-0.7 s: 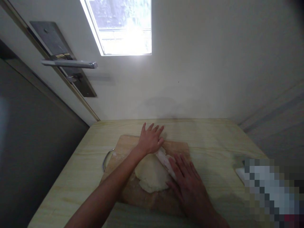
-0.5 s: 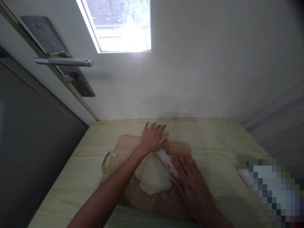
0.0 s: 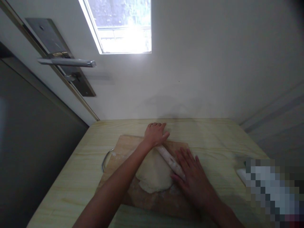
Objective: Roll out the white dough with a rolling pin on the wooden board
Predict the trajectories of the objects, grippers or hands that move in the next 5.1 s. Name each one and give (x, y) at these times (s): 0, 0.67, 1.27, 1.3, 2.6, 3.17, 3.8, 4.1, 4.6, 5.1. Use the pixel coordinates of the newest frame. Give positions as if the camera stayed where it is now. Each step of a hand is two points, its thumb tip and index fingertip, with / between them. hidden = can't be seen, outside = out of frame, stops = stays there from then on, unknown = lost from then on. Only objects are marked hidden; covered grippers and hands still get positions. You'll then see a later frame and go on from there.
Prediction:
floured wooden rolling pin: (170, 160) (171, 156) (175, 155) (176, 155) (153, 170) (152, 160) (150, 153) (150, 150) (151, 145) (152, 140)
left hand: (168, 132)/(166, 125) (172, 128)/(168, 122) (179, 127)/(176, 126) (179, 127)/(176, 127) (140, 164)/(140, 153) (143, 151)/(139, 140) (142, 139)/(138, 133) (141, 134)/(139, 137) (139, 127)/(138, 133) (140, 126)/(138, 130)
right hand: (173, 174)/(176, 152) (176, 168)/(179, 148) (181, 160)/(182, 145) (181, 160)/(183, 145) (165, 177)/(162, 163) (156, 160)/(159, 145) (155, 147)/(156, 136) (155, 139)/(157, 130) (154, 128)/(159, 123) (157, 122)/(162, 124)

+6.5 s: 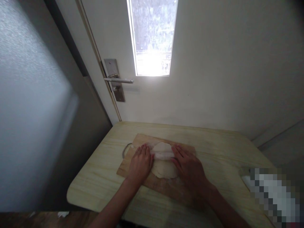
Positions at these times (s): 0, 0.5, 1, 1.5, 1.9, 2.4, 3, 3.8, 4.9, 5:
floured wooden rolling pin: (163, 156) (162, 148) (161, 144) (161, 148) (161, 161) (162, 162) (161, 162) (157, 176) (157, 171) (157, 168)
left hand: (152, 156)/(150, 149) (153, 140)/(153, 137) (154, 133)/(152, 131) (154, 142)/(152, 138) (151, 165)/(149, 154) (150, 151)/(151, 141) (155, 145)/(152, 136) (144, 165)/(148, 152) (146, 159)/(145, 149) (147, 157)/(146, 147)
right hand: (173, 159)/(172, 150) (168, 144)/(169, 136) (167, 137)/(169, 131) (169, 146)/(171, 141) (174, 172)/(172, 159) (173, 154)/(171, 148) (175, 157)/(173, 149) (167, 190)/(167, 171) (164, 165)/(166, 151) (164, 161)/(165, 148)

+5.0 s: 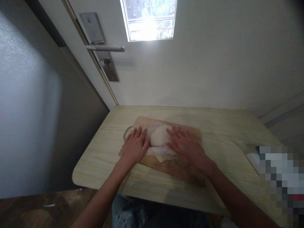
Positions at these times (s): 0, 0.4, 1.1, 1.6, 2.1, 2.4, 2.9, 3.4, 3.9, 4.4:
floured wooden rolling pin: (160, 151) (159, 145) (159, 148) (159, 153) (160, 163) (163, 166) (189, 144) (195, 141) stops
flat white dough: (162, 142) (162, 142) (162, 142) (162, 142) (162, 142) (162, 142) (162, 142) (167, 144) (171, 150) (172, 151)
left hand: (148, 140)/(146, 130) (149, 131)/(147, 123) (151, 135)/(151, 123) (150, 144)/(152, 131) (149, 158)/(151, 142) (154, 170)/(152, 146) (139, 145)/(140, 140) (158, 132)/(155, 136) (165, 141)/(159, 125) (166, 143)/(164, 144)
right hand: (167, 144)/(167, 131) (166, 132)/(166, 124) (165, 137)/(164, 126) (165, 148)/(162, 135) (167, 166)/(163, 148) (171, 171)/(168, 154) (206, 169)/(203, 167) (206, 160)/(204, 161) stops

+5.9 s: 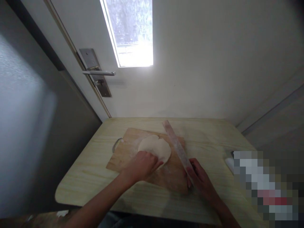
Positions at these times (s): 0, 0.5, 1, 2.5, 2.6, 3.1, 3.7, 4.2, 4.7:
floured wooden rolling pin: (180, 150) (181, 150) (171, 153) (157, 157) (157, 159) (155, 150) (155, 147) (155, 163) (155, 153)
left hand: (163, 163)/(154, 166) (183, 164)/(169, 171) (160, 159)/(153, 175) (143, 153)/(146, 138) (144, 156)/(146, 141) (143, 140)/(142, 130) (145, 134)/(141, 127) (143, 156)/(142, 144) (145, 142)/(142, 133)
right hand: (187, 167)/(186, 168) (187, 166)/(186, 168) (182, 168)/(182, 165) (168, 159)/(167, 145) (168, 164)/(166, 149) (164, 143)/(165, 135) (161, 135)/(162, 130) (166, 165)/(165, 152) (164, 146)/(164, 140)

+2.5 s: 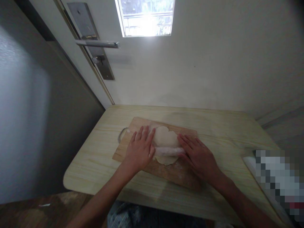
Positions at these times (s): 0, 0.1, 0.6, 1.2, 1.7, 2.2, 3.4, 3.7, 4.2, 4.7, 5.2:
floured wooden rolling pin: (167, 151) (167, 153) (164, 143) (163, 139) (165, 157) (164, 146) (163, 160) (161, 143) (160, 150) (158, 159) (157, 168)
left hand: (152, 146)/(155, 130) (152, 149)/(155, 133) (151, 131)/(149, 120) (152, 125)/(148, 116) (151, 150)/(149, 136) (153, 134)/(149, 123) (149, 155)/(148, 141) (152, 125)/(147, 117) (154, 134)/(151, 122) (149, 145)/(148, 132) (147, 160)/(146, 143)
right hand: (179, 154)/(178, 138) (180, 159)/(177, 142) (175, 137)/(175, 127) (171, 127)/(172, 121) (177, 160)/(176, 146) (176, 139)/(174, 132) (173, 165)/(172, 149) (171, 138)/(170, 129) (172, 150)/(169, 139) (165, 169)/(167, 152) (171, 173)/(166, 163)

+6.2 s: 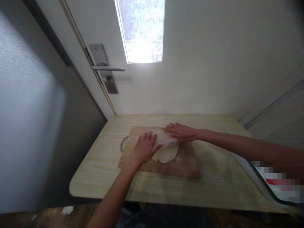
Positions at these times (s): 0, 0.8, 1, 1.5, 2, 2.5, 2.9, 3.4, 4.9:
floured wooden rolling pin: (163, 143) (164, 146) (165, 147) (167, 152) (170, 157) (173, 166) (169, 161) (168, 147) (180, 151)
left hand: (161, 145)/(157, 136) (156, 136)/(154, 130) (159, 141)/(156, 131) (166, 155)/(162, 139) (168, 165)/(166, 145) (168, 176)/(169, 158) (157, 172)/(160, 162) (163, 162)/(163, 146) (191, 191)/(186, 161)
right hand: (169, 136)/(164, 130) (170, 137)/(164, 129) (171, 139)/(165, 129) (176, 150)/(169, 136) (180, 161)/(172, 142) (186, 170)/(177, 157) (186, 154)/(178, 151) (172, 131)/(168, 125) (184, 134)/(178, 128)

